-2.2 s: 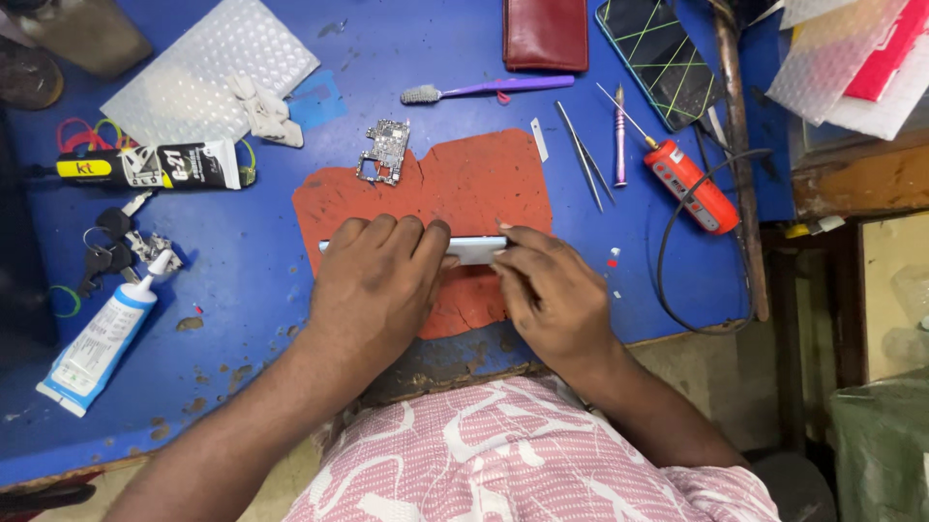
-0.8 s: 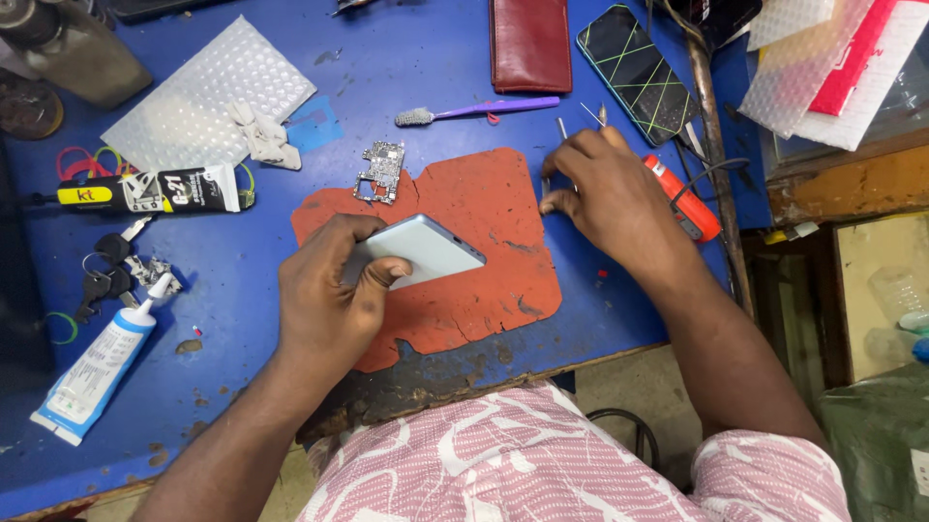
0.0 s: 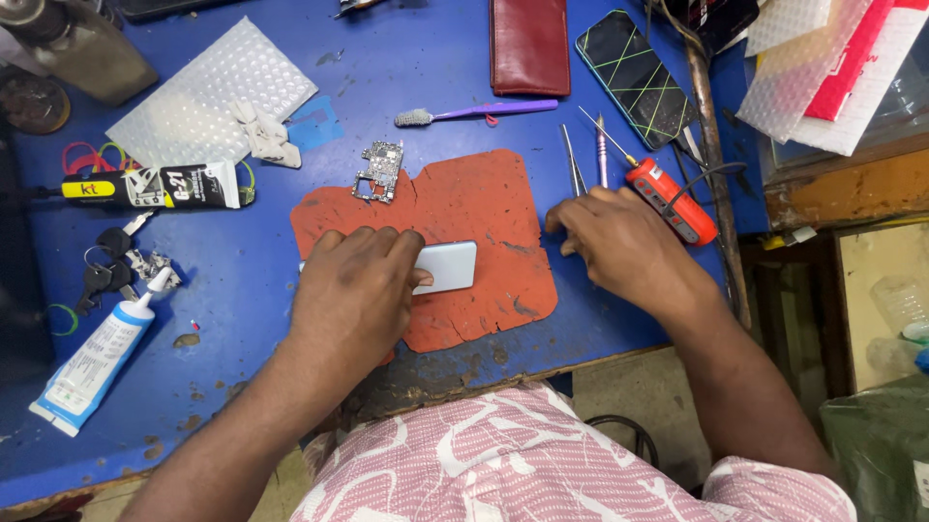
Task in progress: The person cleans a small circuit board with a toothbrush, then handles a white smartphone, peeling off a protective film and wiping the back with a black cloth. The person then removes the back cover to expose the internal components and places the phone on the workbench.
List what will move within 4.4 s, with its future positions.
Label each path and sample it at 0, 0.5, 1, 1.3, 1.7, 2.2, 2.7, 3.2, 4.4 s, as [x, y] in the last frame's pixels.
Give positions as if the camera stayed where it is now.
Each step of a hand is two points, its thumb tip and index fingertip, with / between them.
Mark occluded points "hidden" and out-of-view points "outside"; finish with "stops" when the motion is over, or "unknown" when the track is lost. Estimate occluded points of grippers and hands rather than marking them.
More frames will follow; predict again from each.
pale blue-white smartphone: [392, 270] [397, 269] [403, 268] [402, 267] [410, 265] [415, 263] [411, 266] stops
left hand: [411, 278]/[410, 266] [421, 275]/[425, 243] [427, 274]/[431, 235] [430, 273]/[431, 234] [441, 275]/[426, 247] [447, 275]/[421, 252] [449, 276]/[421, 253] [449, 276]/[421, 253] [448, 276]/[417, 266]
right hand: [572, 245]/[554, 228] [563, 235]/[564, 227] [544, 248]/[535, 231] [557, 245]/[549, 231] [535, 242]/[526, 231] [507, 241]/[493, 226] [496, 253]/[479, 238] [495, 255]/[478, 240] [491, 267]/[468, 247]

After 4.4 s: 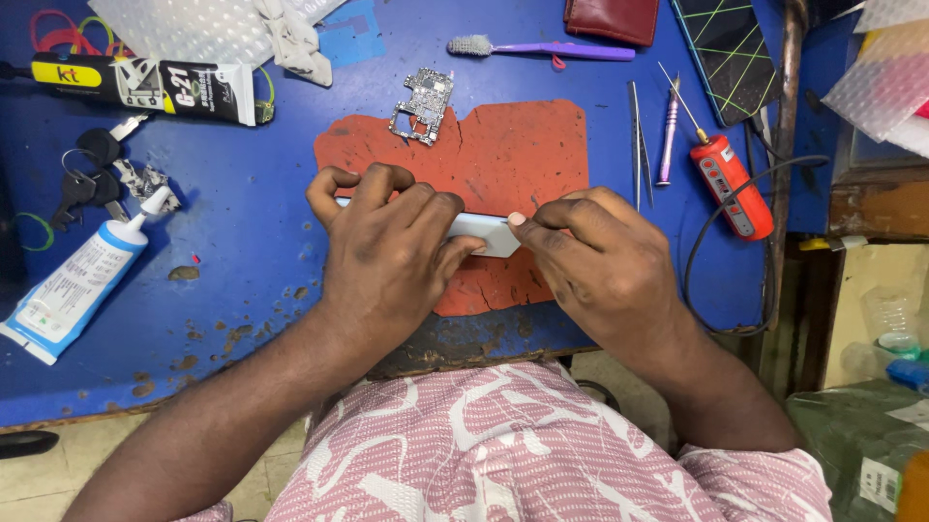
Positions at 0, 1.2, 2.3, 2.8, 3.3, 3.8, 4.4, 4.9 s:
small metal blade: hidden hidden hidden hidden hidden [516, 238] [516, 239] [558, 214]
left hand: [478, 244]/[446, 227] [472, 247]/[449, 228] [465, 252]/[447, 201] [469, 249]/[446, 210] [468, 244]/[460, 222] [473, 258]/[487, 233] [492, 260]/[490, 231] [511, 263]/[491, 228]
right hand: [532, 243]/[515, 218] [521, 245]/[499, 225] [498, 247]/[480, 232] [537, 250]/[516, 234] [543, 245]/[522, 226] [546, 245]/[522, 234] [543, 245]/[521, 232] [572, 221]/[560, 204]

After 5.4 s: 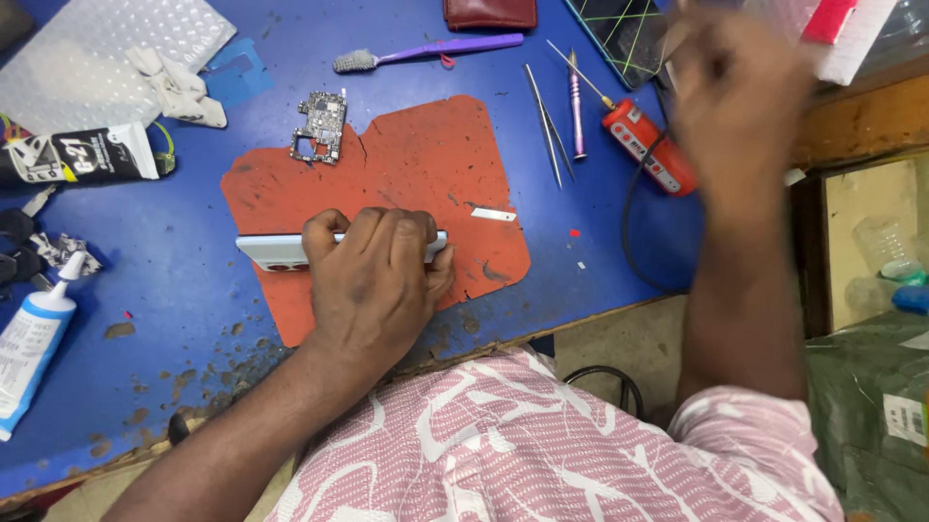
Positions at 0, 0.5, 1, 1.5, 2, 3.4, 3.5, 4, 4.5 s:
pale blue-white smartphone: [341, 251] [353, 249] [361, 248] [356, 249] [362, 251] [362, 249] [363, 249] [374, 255] [352, 329]
thin black plastic sheet: hidden hidden [697, 144] [524, 200] [457, 242] [440, 241] [437, 240] [434, 234] [470, 297]
left hand: [445, 246]/[425, 236] [450, 254]/[439, 233] [441, 260]/[426, 246] [425, 259]/[409, 241] [429, 260]/[412, 243] [422, 259]/[410, 245] [423, 260]/[408, 249] [371, 264]/[323, 217] [327, 287]/[283, 260]
right hand: [691, 40]/[689, 51] outside [746, 63]/[722, 42] [508, 206]/[501, 121] [474, 256]/[472, 230] [478, 253]/[485, 239] [478, 251]/[481, 237] [451, 247]/[459, 222] [453, 328]/[455, 311]

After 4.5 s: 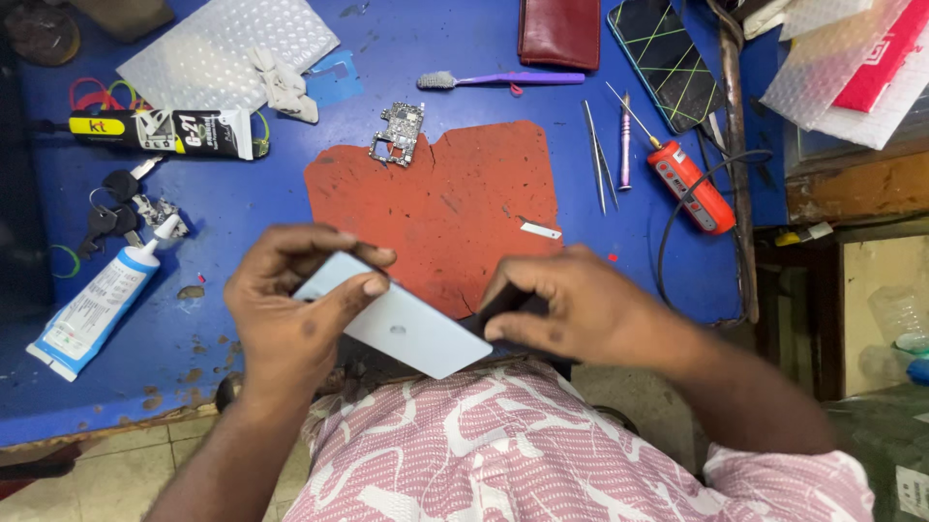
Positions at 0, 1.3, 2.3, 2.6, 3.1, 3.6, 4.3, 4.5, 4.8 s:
pale blue-white smartphone: [395, 319] [410, 374] [411, 369] [407, 364] [405, 346] [408, 345] [400, 302] [390, 294] [392, 299]
thin black plastic sheet: [508, 304] [501, 357] [497, 374] [496, 376] [497, 355] [489, 362] [506, 340] [501, 331] [506, 341]
left hand: [378, 277]/[343, 246] [392, 332]/[393, 317] [356, 341]/[419, 314] [354, 341]/[407, 294] [375, 333]/[401, 258] [388, 323]/[401, 252] [377, 273]/[395, 202] [361, 267]/[380, 195] [365, 268]/[380, 197]
right hand: [489, 331]/[491, 317] [468, 380]/[473, 369] [478, 406]/[474, 392] [479, 398]/[480, 384] [461, 381]/[458, 355] [467, 390]/[463, 363] [466, 348]/[476, 316] [468, 343]/[476, 310] [474, 352]/[481, 323]

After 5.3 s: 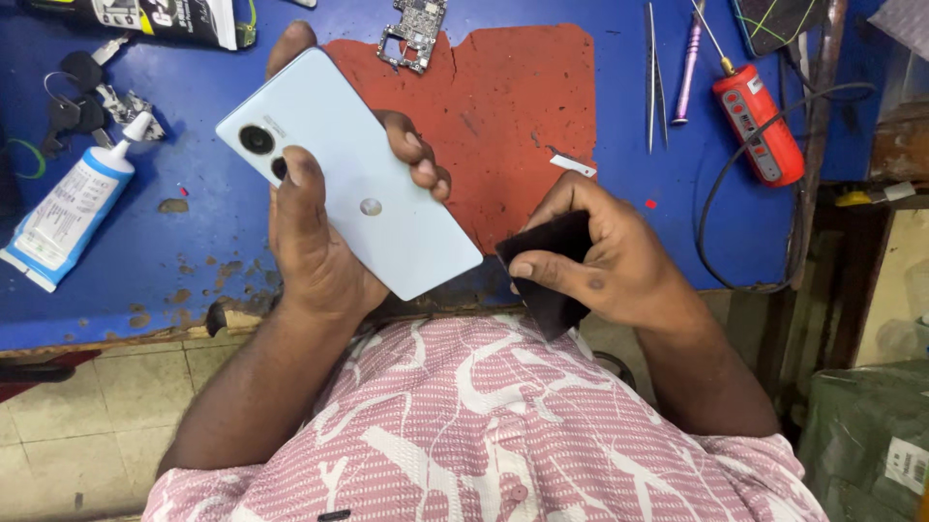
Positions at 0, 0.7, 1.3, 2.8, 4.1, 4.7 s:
pale blue-white smartphone: [354, 181] [384, 193] [385, 177] [382, 167] [393, 143] [385, 138]
thin black plastic sheet: [552, 273] [537, 269] [528, 252] [532, 273] [524, 265] [517, 222]
left hand: [290, 162]/[304, 58] [334, 175]/[343, 61] [344, 152]/[344, 52] [328, 136]/[317, 37] [322, 115]/[316, 10] [323, 118]/[397, 67]
right hand: [521, 264]/[544, 238] [497, 277]/[513, 238] [490, 219]/[505, 186] [492, 240]/[505, 147] [494, 221]/[507, 158] [498, 217]/[484, 194]

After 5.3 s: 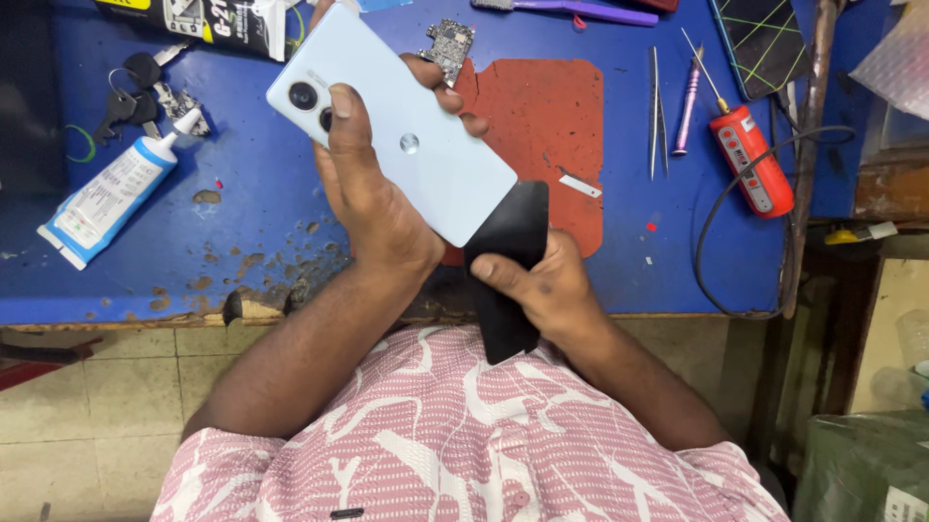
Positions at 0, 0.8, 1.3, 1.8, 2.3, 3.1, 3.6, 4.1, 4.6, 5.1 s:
pale blue-white smartphone: [396, 130] [392, 123] [449, 125] [512, 158] [517, 166] [510, 147] stops
thin black plastic sheet: [507, 268] [480, 277] [576, 214] [645, 189] [621, 181] [611, 201] [597, 211] [589, 227] [556, 238] [557, 236]
left hand: [335, 98]/[386, 61] [333, 99]/[395, 64] [349, 129]/[370, 66] [465, 186]/[501, 117] [488, 160]/[544, 120] [486, 145]/[515, 117] [507, 161]/[504, 131] [489, 159]/[485, 145] [485, 162]/[480, 153] [489, 167]/[492, 150]
right hand: [481, 264]/[478, 256] [451, 271]/[444, 246] [549, 201]/[537, 180] [602, 192]/[611, 166] [573, 187]/[581, 160] [573, 188]/[589, 176] [563, 198]/[579, 187] [557, 214]/[570, 207] [535, 232]/[554, 230] [537, 226]/[551, 222]

